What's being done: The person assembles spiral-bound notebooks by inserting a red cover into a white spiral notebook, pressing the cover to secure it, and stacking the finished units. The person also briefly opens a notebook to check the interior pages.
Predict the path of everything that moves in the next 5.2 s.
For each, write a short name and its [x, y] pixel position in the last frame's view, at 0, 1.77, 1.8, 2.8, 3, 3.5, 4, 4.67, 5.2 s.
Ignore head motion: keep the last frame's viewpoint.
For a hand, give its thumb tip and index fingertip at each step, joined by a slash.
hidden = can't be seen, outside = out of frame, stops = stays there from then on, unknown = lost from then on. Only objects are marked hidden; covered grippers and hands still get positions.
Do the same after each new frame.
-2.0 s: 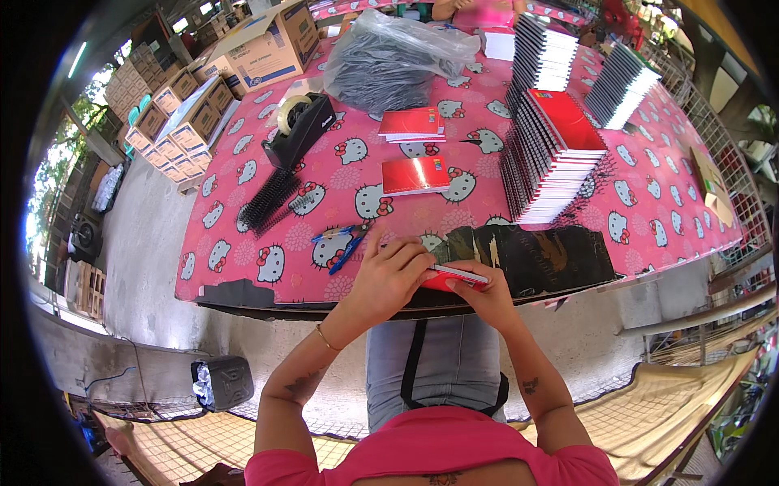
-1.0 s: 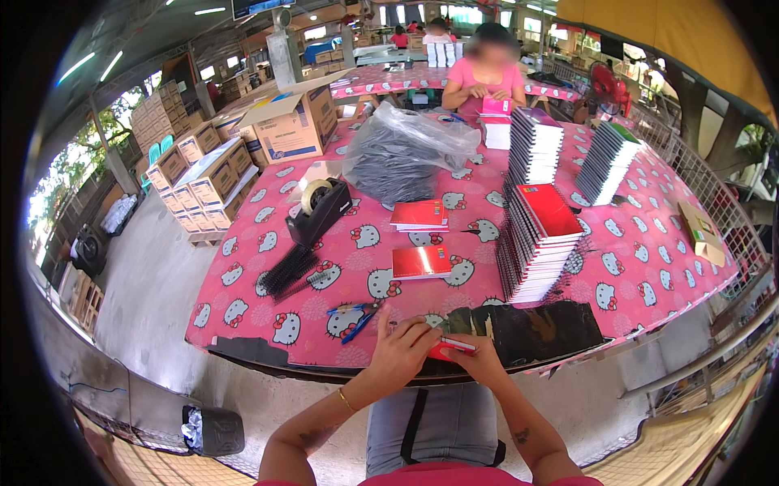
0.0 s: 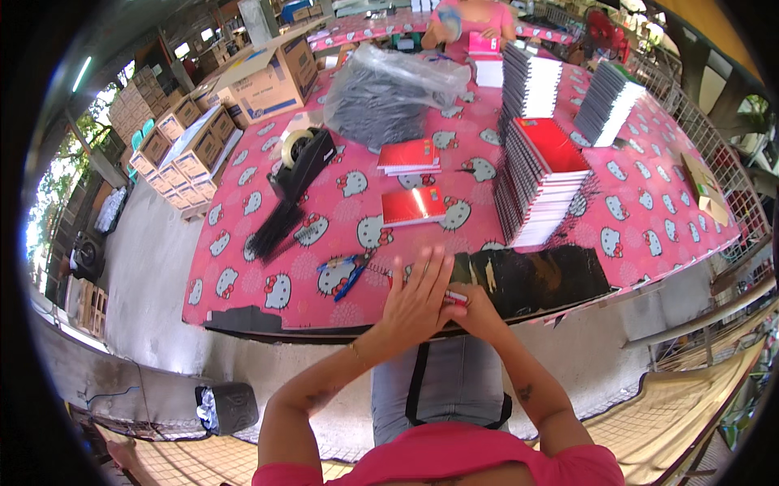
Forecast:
red notebook: [450, 298] [546, 115] [556, 109] [551, 143] stops
red notebook: [413, 205] [413, 205] [413, 205] [462, 265] [454, 281] [439, 288] [436, 280] [431, 280] [438, 290]
black spiral coil: hidden hidden hidden hidden hidden hidden [299, 233] [373, 274] [380, 260]
left hand: [462, 322]/[445, 271] [508, 150]/[527, 134] [513, 151]/[532, 138] [438, 256]/[450, 241] [375, 249]/[377, 235] [299, 240]/[292, 238] [305, 234]/[303, 225] [384, 276]/[383, 272] [408, 279]/[398, 250]
right hand: [440, 310]/[438, 297] [574, 195]/[605, 167] [571, 190]/[597, 162] [470, 275]/[482, 245] [461, 280]/[472, 257] [452, 283]/[451, 270] [447, 282]/[443, 268] [447, 285]/[441, 272] [446, 289]/[439, 274]

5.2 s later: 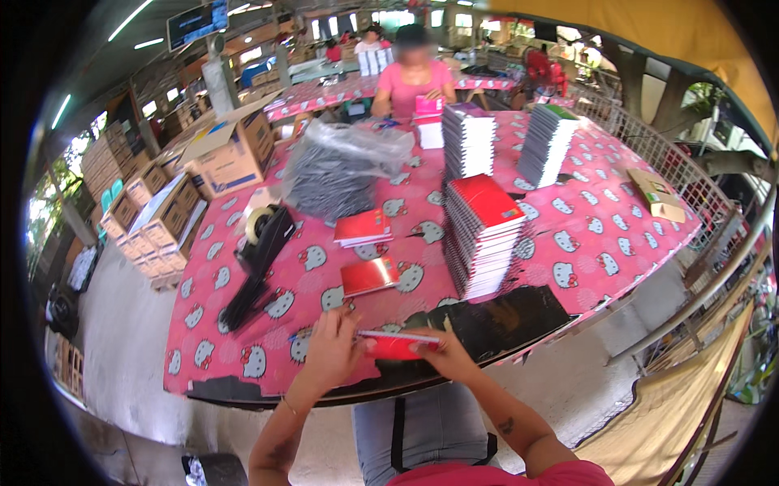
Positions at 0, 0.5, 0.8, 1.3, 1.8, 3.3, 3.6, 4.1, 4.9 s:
red notebook: [397, 346] [409, 350] [406, 363] [400, 365] [410, 363] [402, 344] [409, 344] [402, 338] [392, 338]
blue-handled pliers: [303, 334] [303, 334] [303, 334] [303, 334] [303, 334] [303, 334] [303, 334] [303, 334] [365, 364]
black spiral coil: [347, 326] [348, 331] [349, 335] [350, 341] [362, 341] [389, 332] [403, 333] [399, 325] [386, 326]
left hand: [375, 340]/[362, 315] [407, 372]/[381, 333] [405, 363]/[372, 321] [388, 360]/[387, 347] [409, 379]/[388, 341] [433, 371]/[416, 331] [415, 351]/[407, 320] [393, 349]/[395, 333] [355, 358]/[374, 358]
right hand: [412, 346]/[404, 333] [415, 350]/[410, 334] [413, 354]/[406, 337] [415, 364]/[406, 349] [414, 362]/[407, 347] [413, 355]/[408, 344] [419, 349]/[416, 340] [412, 337]/[407, 324] [399, 332]/[396, 323]

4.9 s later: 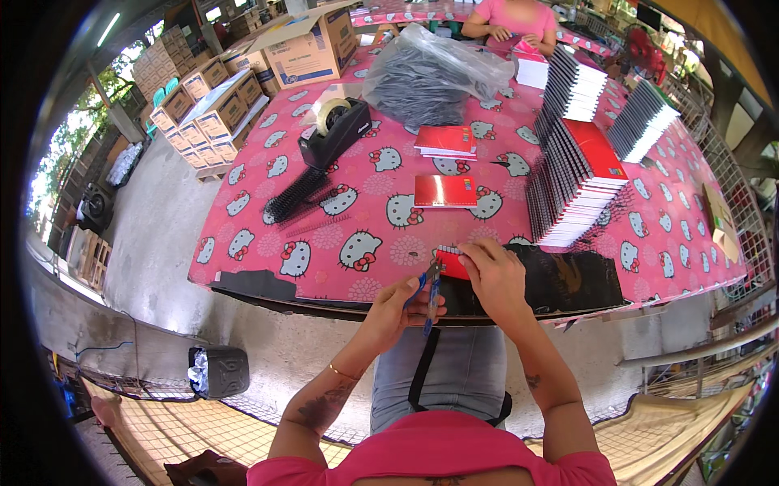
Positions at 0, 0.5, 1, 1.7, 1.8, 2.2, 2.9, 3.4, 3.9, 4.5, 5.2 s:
red notebook: [458, 264] [453, 260] [504, 212] [595, 143] stops
red notebook: [446, 191] [446, 191] [446, 191] [451, 190] [450, 190] [486, 257] [470, 277] [473, 279] [470, 277] [473, 282] [471, 291]
blue-handled pliers: [431, 287] [429, 269] [377, 251] stops
black spiral coil: [453, 249] [446, 249] [518, 190] [578, 145] hidden hidden hidden hidden hidden hidden hidden
black spiral coil: hidden hidden hidden hidden hidden hidden [414, 257] [423, 271] [412, 263] [422, 259] [413, 258]
left hand: [411, 276]/[429, 281] [426, 283]/[423, 262] [384, 262]/[377, 239] [432, 210]/[433, 191] [442, 205]/[444, 192] [462, 249]/[473, 233] [417, 269]/[415, 262] [424, 281]/[425, 276] [419, 275]/[418, 263] [436, 274]/[437, 257] [419, 271]/[425, 262]
right hand: [465, 259]/[465, 248] [459, 261]/[459, 251] [532, 224]/[538, 198] [599, 150]/[610, 134] [580, 184]/[591, 160] [500, 267]/[514, 241] [480, 282]/[496, 263] [476, 286]/[478, 272] [476, 284]/[474, 272] [477, 288]/[474, 276] [461, 291]/[457, 273]

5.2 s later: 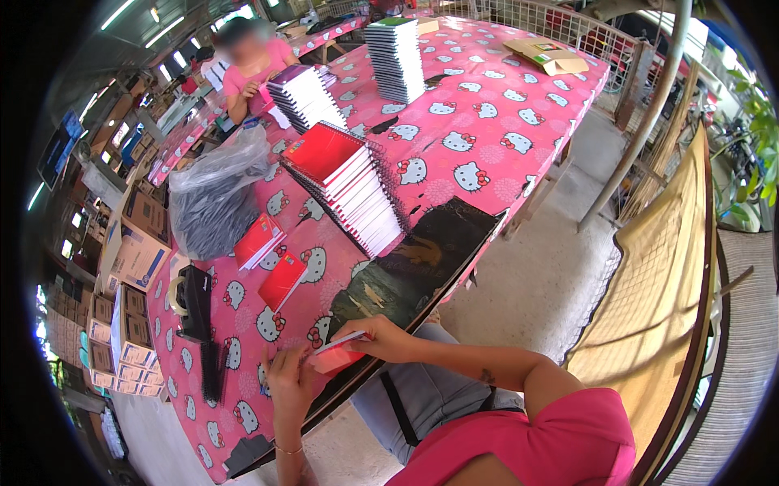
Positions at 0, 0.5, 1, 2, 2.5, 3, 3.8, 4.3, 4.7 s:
red notebook: [337, 354] [339, 353] [336, 354] [341, 352] [332, 345] [339, 343] [364, 334] stops
black spiral coil: [296, 357] [297, 356] [294, 358] [298, 355] [308, 347] [319, 344] hidden hidden [305, 350]
left hand: [309, 361]/[307, 351] [314, 360]/[309, 355] [311, 361]/[305, 352] [359, 368]/[313, 345] [371, 368]/[323, 339] [380, 360]/[342, 331] [371, 340]/[349, 314] [362, 339]/[351, 323] [358, 337]/[348, 326]
right hand: [351, 347]/[334, 338] [351, 346]/[334, 336] [352, 345]/[334, 336] [342, 348]/[330, 333] [343, 345]/[327, 323] [353, 339]/[337, 319] [364, 343]/[356, 328] stops

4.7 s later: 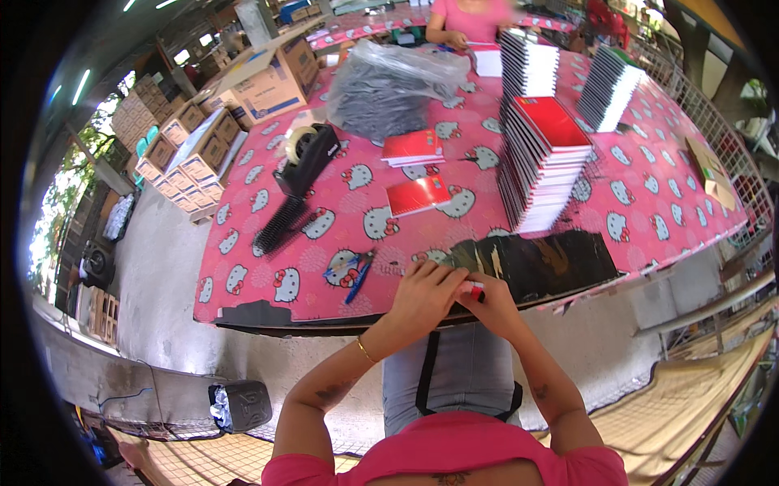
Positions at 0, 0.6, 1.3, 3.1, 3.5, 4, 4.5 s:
red notebook: [470, 289] [471, 287] [468, 310] [512, 172] [555, 93] [555, 121] [555, 121]
red notebook: [419, 194] [419, 194] [419, 194] [419, 194] [419, 194] [435, 192] [434, 203]
black spiral coil: [408, 267] [409, 273] [469, 301] [515, 140] hidden hidden hidden
left hand: [464, 288]/[464, 273] [472, 289]/[472, 273] [464, 276]/[455, 258] [480, 181]/[489, 138] [547, 103]/[538, 94] [447, 181]/[448, 172] [436, 224]/[429, 193]
right hand: [460, 294]/[463, 283] [461, 293]/[463, 282] [476, 291]/[464, 264] [527, 188]/[542, 138] [581, 111]/[576, 93] [615, 152]/[620, 131] [475, 266]/[475, 229]

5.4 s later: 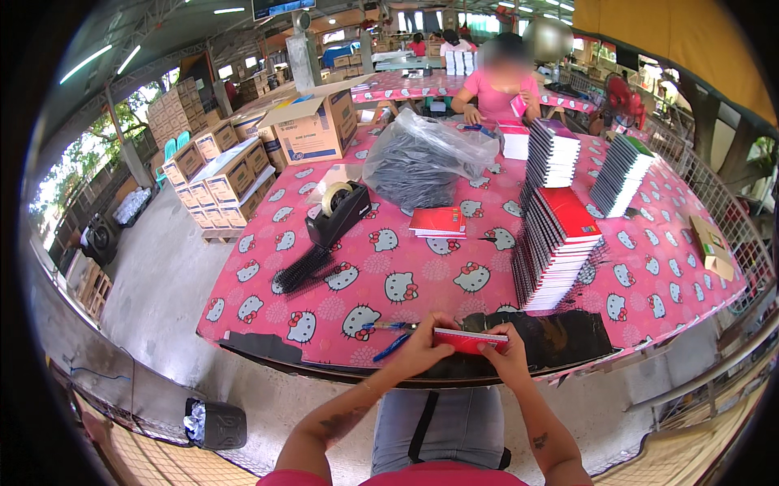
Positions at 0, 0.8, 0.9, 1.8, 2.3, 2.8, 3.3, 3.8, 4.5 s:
black spiral coil: hidden hidden hidden [404, 316] [409, 321] [414, 326] [420, 324] [419, 328] hidden
left hand: [449, 348]/[450, 321] [325, 284]/[329, 272] [318, 280]/[322, 268] [405, 321]/[416, 301] [430, 337]/[436, 326] [421, 340]/[423, 329] [425, 327]/[426, 319] [432, 338]/[432, 325] [469, 341]/[454, 298]
right hand: [479, 346]/[488, 335] [469, 349]/[475, 340] [461, 351]/[464, 340] [456, 344]/[455, 329] [458, 347]/[456, 331] [473, 347]/[469, 334] [475, 347]/[470, 337] [477, 352]/[472, 342] [485, 327]/[486, 317]

